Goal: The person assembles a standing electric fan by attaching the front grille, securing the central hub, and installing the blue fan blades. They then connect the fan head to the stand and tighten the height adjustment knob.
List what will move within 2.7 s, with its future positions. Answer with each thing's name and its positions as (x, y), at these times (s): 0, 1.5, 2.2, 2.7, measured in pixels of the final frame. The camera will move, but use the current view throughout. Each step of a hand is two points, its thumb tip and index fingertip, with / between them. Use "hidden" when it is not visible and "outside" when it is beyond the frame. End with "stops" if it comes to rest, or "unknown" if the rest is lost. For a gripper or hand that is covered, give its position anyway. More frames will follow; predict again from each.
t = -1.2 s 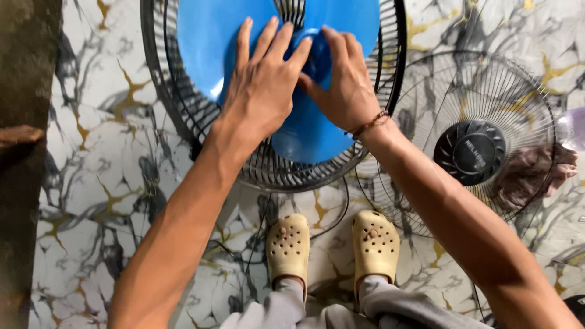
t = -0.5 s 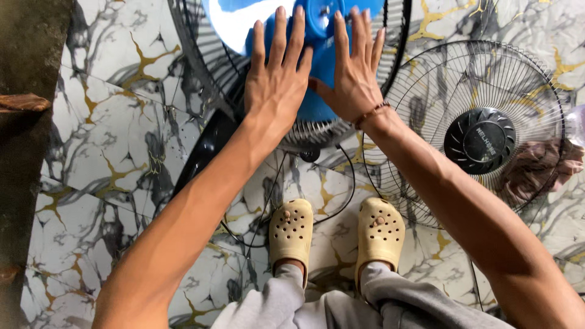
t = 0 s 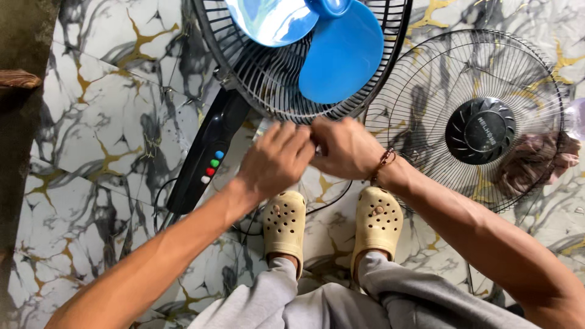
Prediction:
blue fan blade: (327, 18) outside outside outside
black blade cap nut: (316, 145) outside outside outside
left hand: (306, 153)/(301, 149) (310, 46)/outside (315, 41)/outside (295, 15)/outside
right hand: (314, 153)/(323, 140) outside outside outside

